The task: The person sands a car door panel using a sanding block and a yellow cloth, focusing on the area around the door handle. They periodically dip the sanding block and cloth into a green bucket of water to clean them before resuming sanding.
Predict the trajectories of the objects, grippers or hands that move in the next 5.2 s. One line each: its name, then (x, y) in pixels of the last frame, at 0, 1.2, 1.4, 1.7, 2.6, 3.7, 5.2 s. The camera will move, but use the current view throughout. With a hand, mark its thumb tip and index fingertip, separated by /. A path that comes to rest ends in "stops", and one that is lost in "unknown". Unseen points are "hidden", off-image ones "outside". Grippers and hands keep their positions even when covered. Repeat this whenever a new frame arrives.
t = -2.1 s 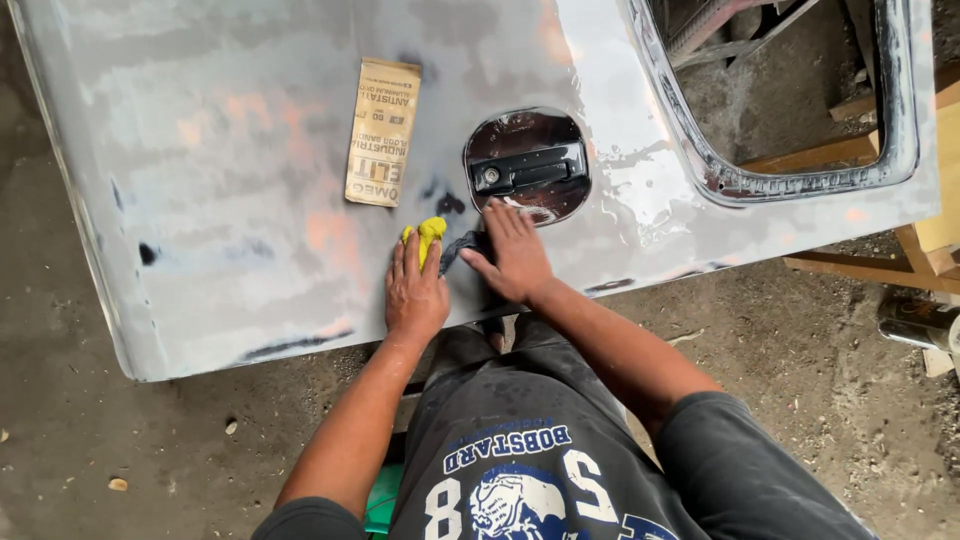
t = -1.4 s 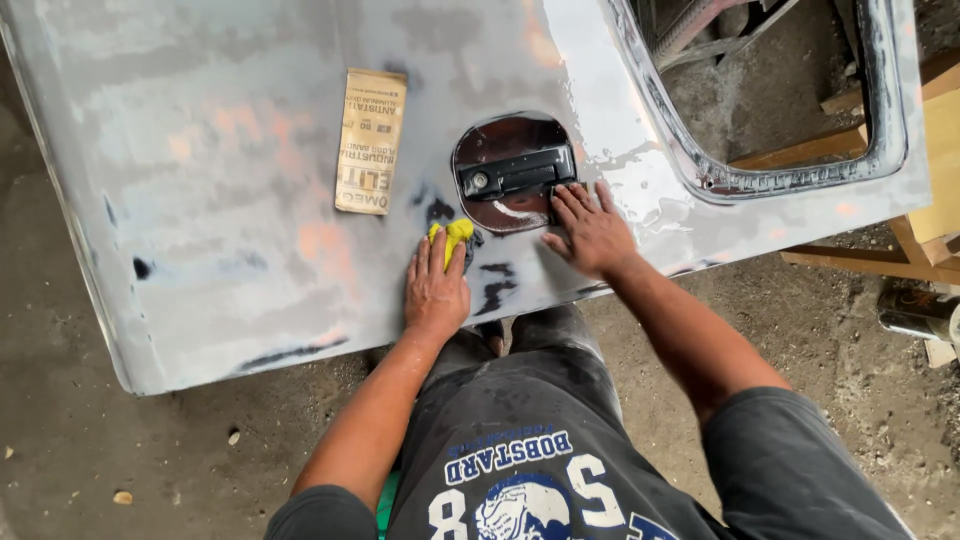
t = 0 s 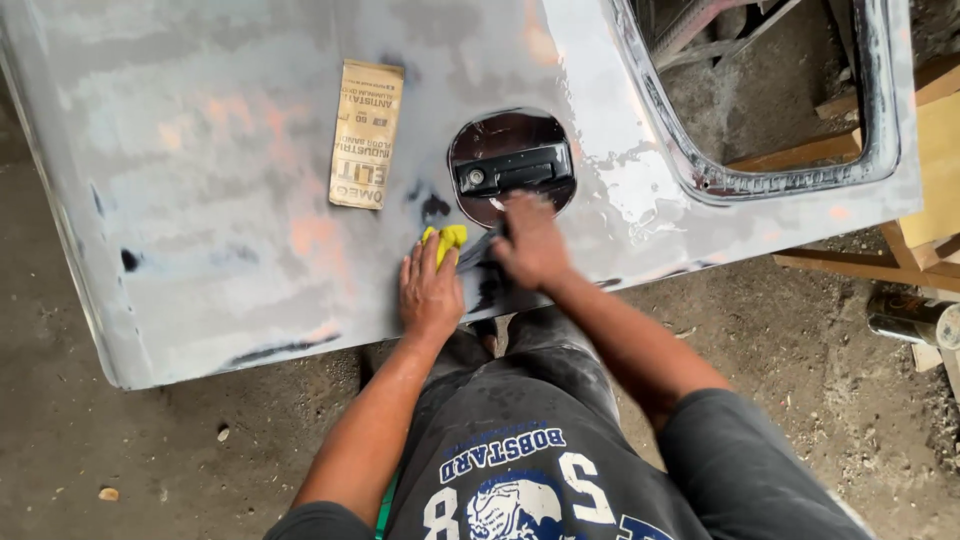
yellow and grey cloth: (449, 241) (427, 251) (424, 251) (425, 251) (426, 251) (623, 144) (431, 231)
dark sanding block: hidden (542, 206) (506, 216) (504, 219) hidden (665, 197) hidden
left hand: (457, 274)/(455, 242) (420, 286)/(421, 256) (421, 285)/(421, 258) (422, 283)/(422, 256) (426, 284)/(423, 257) (630, 167)/(640, 129) (458, 256)/(428, 224)
right hand: (492, 240)/(510, 197) (506, 231)/(534, 187) (460, 238)/(504, 191) (464, 243)/(505, 195) (503, 240)/(530, 192) (646, 242)/(657, 192) (518, 296)/(536, 235)

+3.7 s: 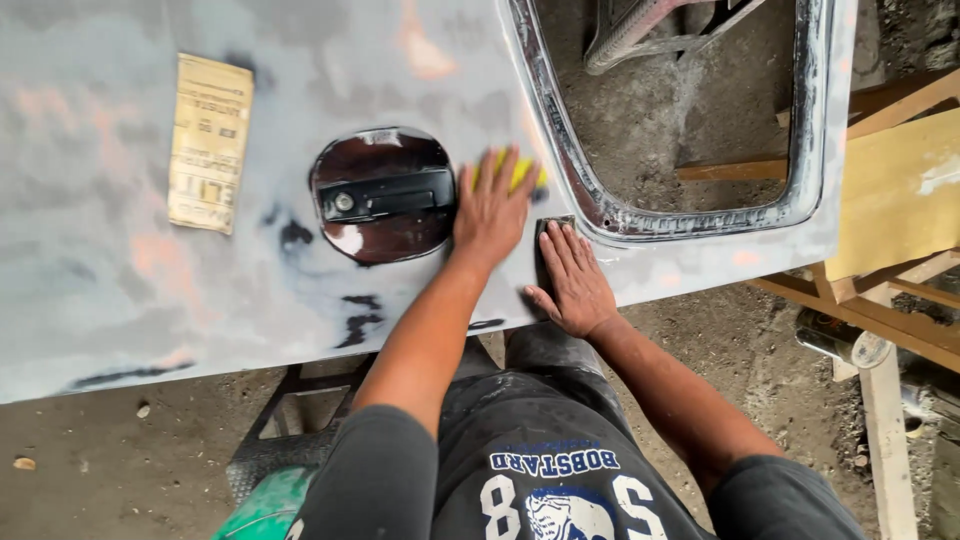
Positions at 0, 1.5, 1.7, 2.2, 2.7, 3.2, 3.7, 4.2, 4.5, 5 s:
yellow and grey cloth: (518, 175) (287, 261) (290, 259) (288, 168) (280, 156) stops
dark sanding block: (555, 240) hidden hidden (495, 175) (320, 102) (391, 66) (384, 105) (424, 127) (384, 128) (390, 127)
left hand: (525, 201)/(537, 161) (321, 289)/(283, 254) (317, 286)/(281, 251) (311, 196)/(280, 155) (306, 184)/(274, 143) stops
right hand: (529, 287)/(548, 233) (383, 338)/(408, 272) (397, 344)/(403, 282) (451, 211)/(490, 161) (307, 174)/(295, 111) (360, 135)/(373, 66) (391, 150)/(370, 119) (420, 140)/(417, 117) (377, 142)/(372, 118) (379, 137)/(387, 119)

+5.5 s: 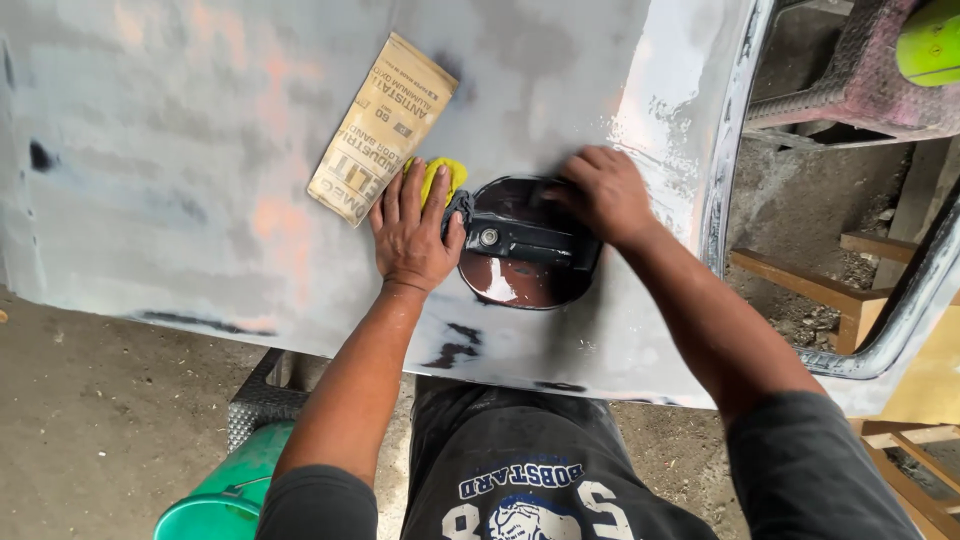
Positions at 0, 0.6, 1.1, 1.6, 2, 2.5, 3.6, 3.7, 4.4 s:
yellow and grey cloth: (447, 181) (447, 181) (448, 178) (446, 182) (449, 181) (604, 216) (414, 276) (414, 297) (399, 304)
dark sanding block: (564, 191) (519, 180) (514, 182) (507, 186) (542, 189) (635, 245) (608, 298) (585, 304) (546, 301)
left hand: (457, 213)/(444, 165) (457, 215)/(443, 167) (456, 214)/(441, 166) (455, 214)/(441, 167) (458, 213)/(447, 168) (601, 230)/(598, 217) (415, 304)/(417, 272) (409, 325)/(414, 293) (394, 330)/(398, 295)
right hand: (551, 194)/(568, 179) (516, 187)/(531, 168) (515, 191)/(529, 174) (502, 198)/(514, 183) (531, 197)/(546, 183) (626, 251)/(653, 253) (611, 299)/(632, 290) (590, 307)/(609, 296) (507, 334)/(558, 293)

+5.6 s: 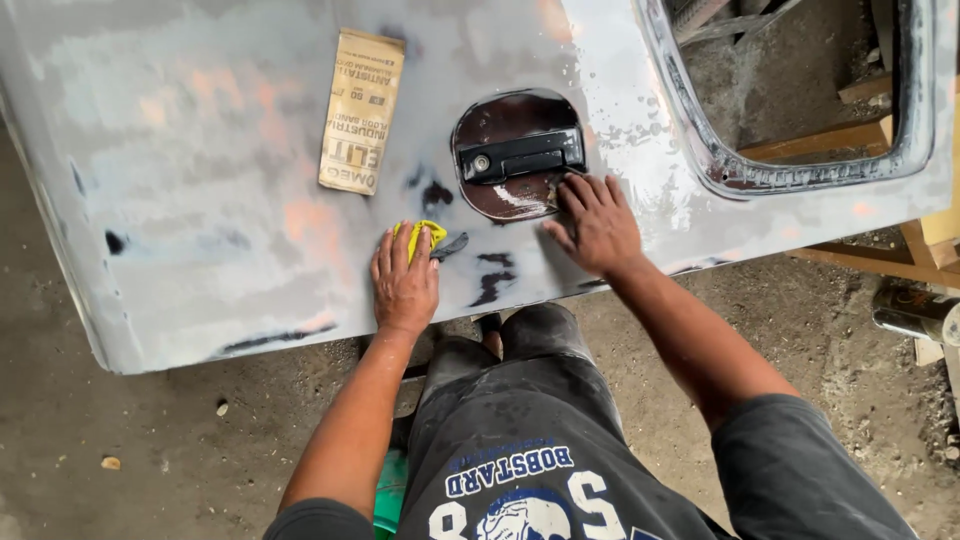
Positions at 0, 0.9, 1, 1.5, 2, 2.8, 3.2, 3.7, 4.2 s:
yellow and grey cloth: (432, 237) (432, 242) (433, 237) (431, 239) (494, 254) (629, 155) (618, 169) outside (644, 176)
dark sanding block: (571, 193) (568, 200) (558, 194) (582, 185) (576, 226) (586, 188) (534, 204) (558, 205) (556, 235)
left hand: (436, 265)/(425, 226) (434, 269)/(425, 231) (434, 271)/(425, 233) (434, 269)/(423, 230) (490, 278)/(491, 247) (574, 201)/(572, 193) (527, 218)/(526, 217) (551, 222)/(545, 214) (553, 253)/(549, 247)
right hand: (533, 229)/(558, 182) (532, 241)/(550, 191) (522, 233)/(559, 183) (552, 228)/(569, 189) (583, 239)/(582, 224) (655, 170)/(660, 142) (652, 222)/(614, 194) (557, 37)/outside (660, 223)/(635, 198)

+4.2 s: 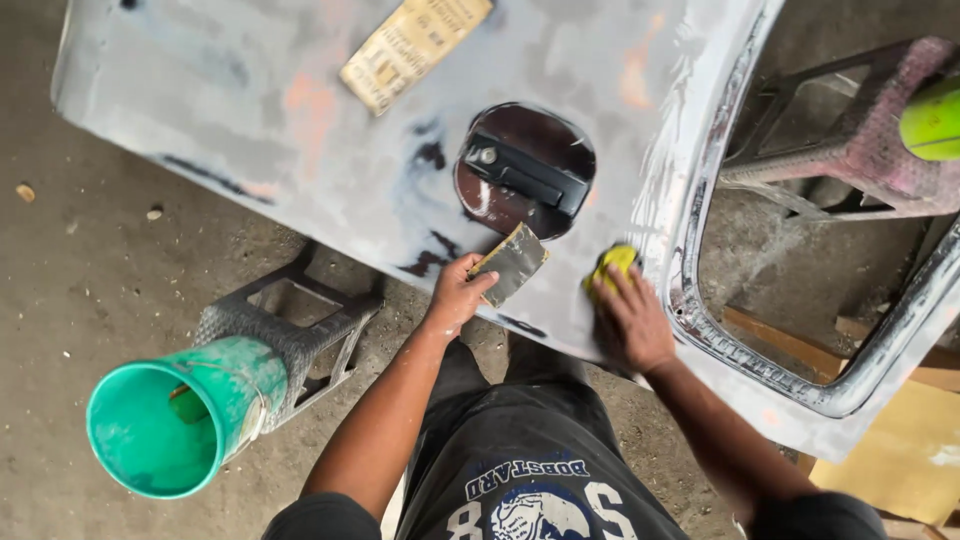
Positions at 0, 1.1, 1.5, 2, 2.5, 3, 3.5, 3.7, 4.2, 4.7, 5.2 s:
yellow and grey cloth: (614, 267) (142, 443) (103, 464) (111, 453) (131, 446) (202, 400) (200, 408) (199, 412) (197, 421) (171, 419) (186, 447)
dark sanding block: (510, 264) (168, 473) (148, 480) (142, 472) (157, 473) (178, 464) (172, 472) (170, 480) (181, 466) (183, 479) (186, 487)
left hand: (497, 276)/(497, 270) (178, 488)/(175, 485) (160, 487)/(156, 486) (153, 471)/(159, 469) (168, 474)/(174, 477) (186, 467)/(194, 467) (182, 477)/(187, 474) (179, 484)/(186, 480) (193, 470)/(198, 470) (191, 486)/(196, 484) (195, 492)/(199, 490)
right hand: (599, 314)/(594, 280) (118, 455)/(95, 442) (95, 477)/(73, 471) (109, 465)/(88, 463) (119, 441)/(88, 452) (219, 395)/(205, 396) (266, 419)/(261, 411) (273, 423)/(267, 416) (190, 417)/(186, 410) (154, 414)/(155, 420) (187, 448)/(194, 443)

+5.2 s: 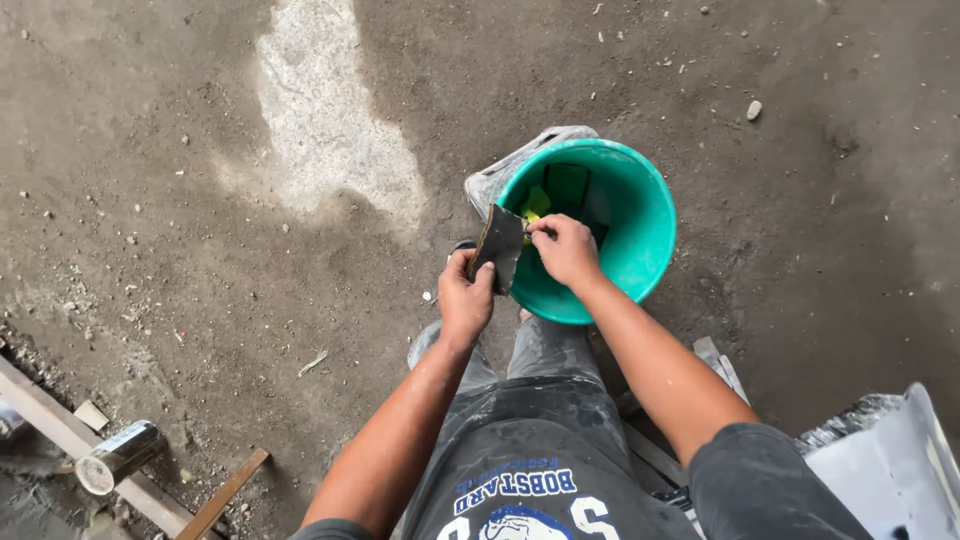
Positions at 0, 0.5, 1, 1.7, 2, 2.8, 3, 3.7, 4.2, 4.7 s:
yellow and grey cloth: (534, 210) (540, 240) (640, 292) (563, 294) (601, 266) outside outside outside outside outside
dark sanding block: (499, 247) (501, 238) (570, 228) (573, 253) (563, 273) outside outside outside outside outside
left hand: (489, 262)/(487, 257) (493, 253)/(486, 245) (580, 245)/(573, 232) (554, 259)/(559, 248) (546, 277)/(552, 266) outside outside outside outside outside
right hand: (535, 234)/(533, 229) (549, 258)/(549, 245) (686, 299)/(701, 299) (638, 266)/(591, 235) (600, 261)/(585, 257) outside outside outside outside outside

